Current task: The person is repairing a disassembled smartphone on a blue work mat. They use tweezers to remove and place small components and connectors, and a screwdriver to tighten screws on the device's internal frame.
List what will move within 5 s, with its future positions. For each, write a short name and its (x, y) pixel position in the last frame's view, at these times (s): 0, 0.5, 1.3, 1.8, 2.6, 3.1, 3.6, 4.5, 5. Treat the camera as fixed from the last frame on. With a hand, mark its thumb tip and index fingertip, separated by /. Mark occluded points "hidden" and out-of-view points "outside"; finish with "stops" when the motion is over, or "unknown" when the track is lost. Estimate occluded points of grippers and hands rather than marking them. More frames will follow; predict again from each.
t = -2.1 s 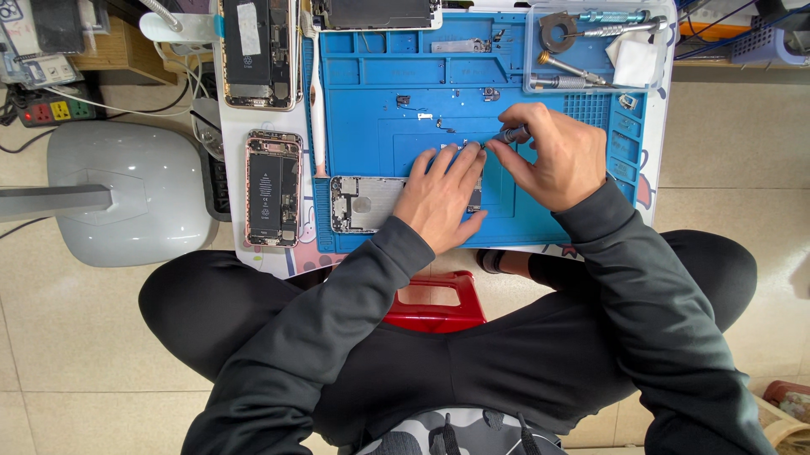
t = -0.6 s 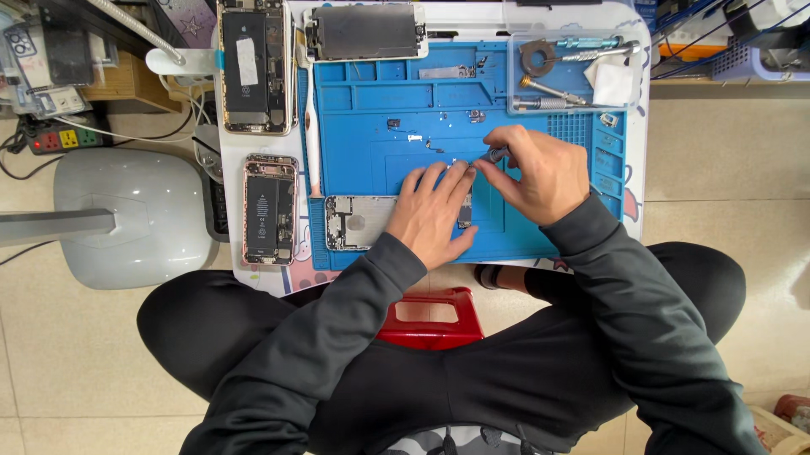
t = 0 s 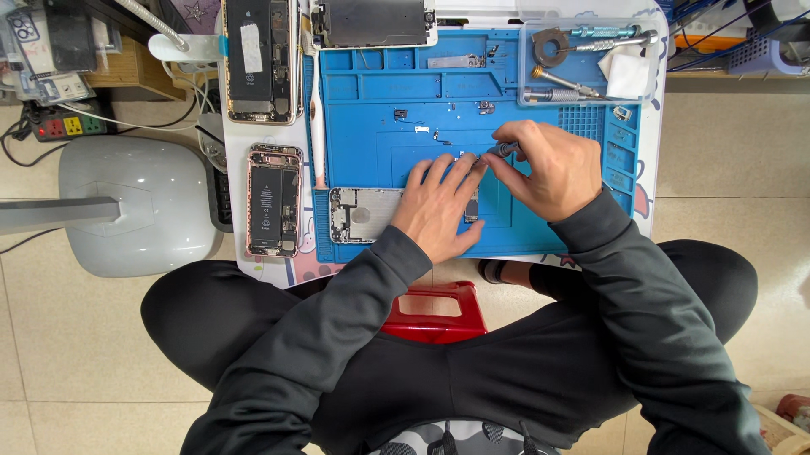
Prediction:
gray precision screwdriver: (505, 149) (504, 150) (496, 149) (495, 151) (498, 151) (524, 137) (617, 69) (596, 79) (596, 79)
metal tweezers: hidden hidden (589, 173) (589, 173) (589, 173) (589, 173) (589, 173) (584, 158) (589, 146)
right hand: (490, 153)/(497, 136) (490, 153)/(495, 138) (483, 146)/(489, 140) (482, 145)/(496, 141) (503, 148)/(499, 130) (531, 122)/(528, 112) (618, 68)/(621, 55) (586, 169)/(589, 161) (561, 148)/(567, 135)

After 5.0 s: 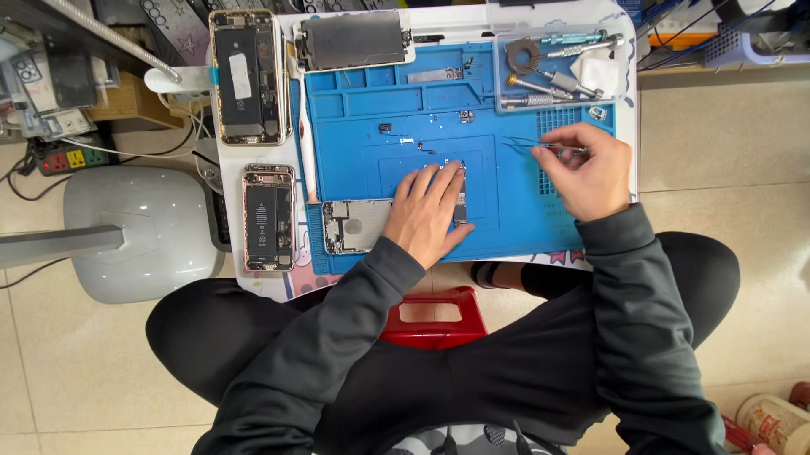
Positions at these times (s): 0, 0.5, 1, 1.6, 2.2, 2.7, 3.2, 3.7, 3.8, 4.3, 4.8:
metal tweezers: (552, 147) (500, 150) (491, 157) (495, 156) (498, 154) (531, 136) (541, 134) (505, 156) (506, 155) (502, 158) (555, 132)
right hand: (538, 151)/(543, 138) (489, 155)/(490, 151) (484, 159)/(486, 157) (486, 159)/(486, 157) (487, 158)/(486, 156) (508, 136)/(507, 138) (525, 127)/(524, 131) (485, 154)/(485, 154) (485, 155)/(485, 151) (483, 158)/(483, 156) (525, 133)/(528, 130)

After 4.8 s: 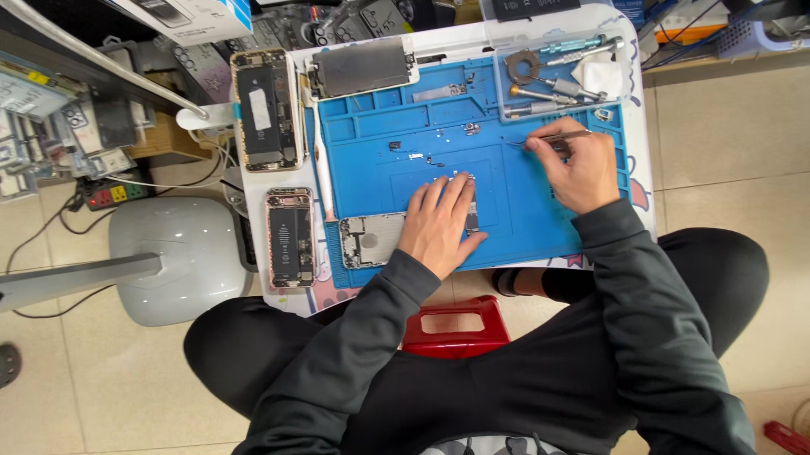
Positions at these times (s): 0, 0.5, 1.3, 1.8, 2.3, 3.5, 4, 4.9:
metal tweezers: (552, 138) (547, 139) (543, 156) (542, 158) (540, 158) (546, 155) (554, 154) (556, 152)
right hand: (531, 139)/(534, 136) (527, 139)/(528, 137) (528, 161)/(525, 156) (524, 163)/(523, 157) (523, 164)/(523, 158) (529, 161)/(528, 156) (538, 159)/(535, 157) (541, 156)/(538, 151)

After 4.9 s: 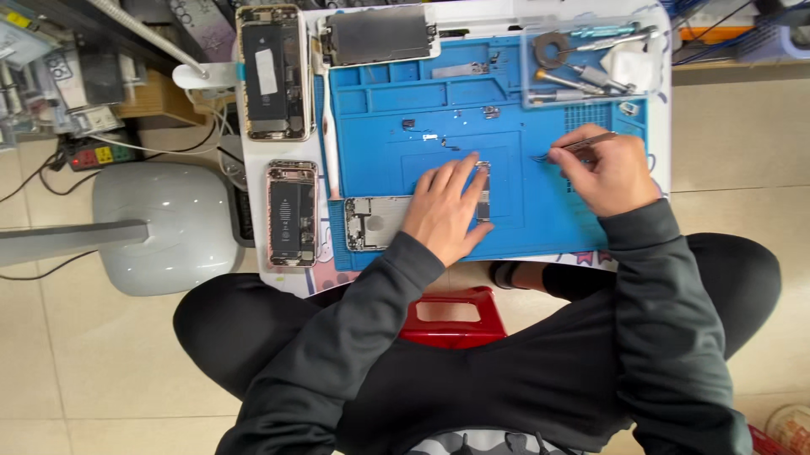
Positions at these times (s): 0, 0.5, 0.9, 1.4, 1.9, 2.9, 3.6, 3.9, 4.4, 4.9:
metal tweezers: (577, 145) (579, 147) (576, 151) (574, 151) (574, 151) (570, 153) (530, 170) (557, 158) (534, 150) (525, 155)
phone logic board: (483, 197) (483, 197) (483, 197) (483, 197) (483, 197) (483, 197) (485, 204) (508, 183) (515, 177) (514, 178)
left hand: (490, 228)/(484, 174) (488, 226)/(484, 175) (489, 226)/(483, 176) (489, 227)/(482, 176) (489, 227)/(482, 175) (487, 226)/(486, 174) (487, 228)/(505, 169) (505, 232)/(517, 166) (507, 234)/(511, 201) (508, 234)/(509, 199)
right hand: (561, 149)/(558, 143) (558, 151)/(555, 147) (556, 154)/(554, 148) (554, 154)/(552, 149) (557, 154)/(552, 149) (551, 156)/(549, 151) (504, 174)/(512, 165) (519, 150)/(535, 145) (516, 152)/(523, 148) (513, 155)/(517, 151)

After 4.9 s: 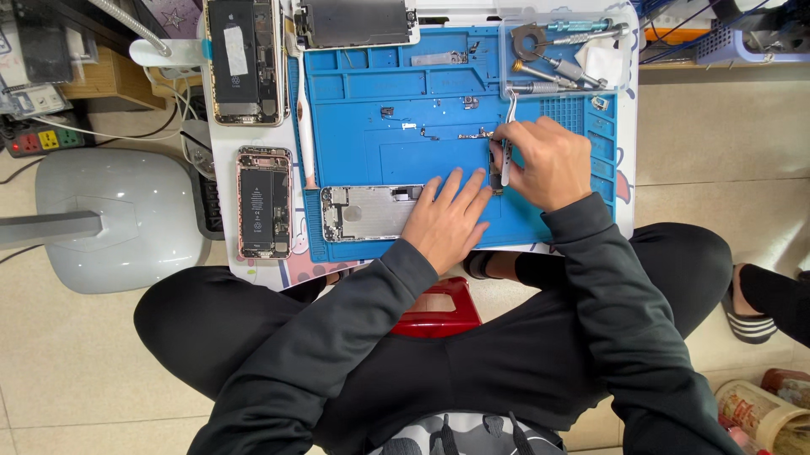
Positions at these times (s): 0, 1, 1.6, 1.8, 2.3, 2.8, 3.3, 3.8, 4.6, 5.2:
gray precision screwdriver: (572, 72) (572, 72) (572, 72) (572, 72) (572, 72) (572, 72) (587, 67) (574, 131) (515, 127) (475, 140)
metal tweezers: (508, 143) (514, 140) (562, 157) (563, 151) (565, 156) (553, 152) stops
silver phone housing: (396, 212) (396, 213) (367, 214) (370, 214) (416, 177) (422, 176) stops
left hand: (488, 222)/(490, 188) (490, 223)/(497, 192) (381, 241)/(379, 183) (383, 242)/(385, 183) (426, 207)/(436, 146) (441, 205)/(443, 151) (442, 204)/(441, 158) (445, 203)/(445, 165) (442, 202)/(445, 168) (438, 202)/(440, 170)
right hand: (494, 144)/(498, 140) (502, 144)/(501, 137) (524, 189)/(545, 142) (537, 173)/(548, 156) (553, 175)/(553, 166) (594, 61)/(593, 49) (584, 68)/(595, 61) (548, 136)/(552, 132) (493, 131)/(493, 124) (460, 146)/(461, 139)

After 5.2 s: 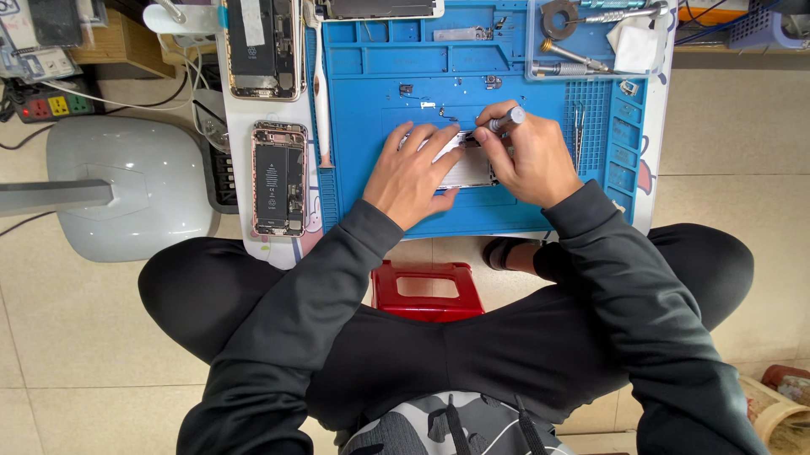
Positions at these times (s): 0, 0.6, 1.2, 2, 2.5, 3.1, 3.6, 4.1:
gray precision screwdriver: (497, 124) (489, 124) (484, 129) (468, 130) stops
right hand: (482, 130)/(483, 122) (478, 129)/(477, 120) (471, 129)/(476, 123) (471, 123)/(467, 117) (477, 111)/(472, 107) (476, 115)/(468, 110) (469, 109)/(476, 110) (452, 127)/(472, 112)

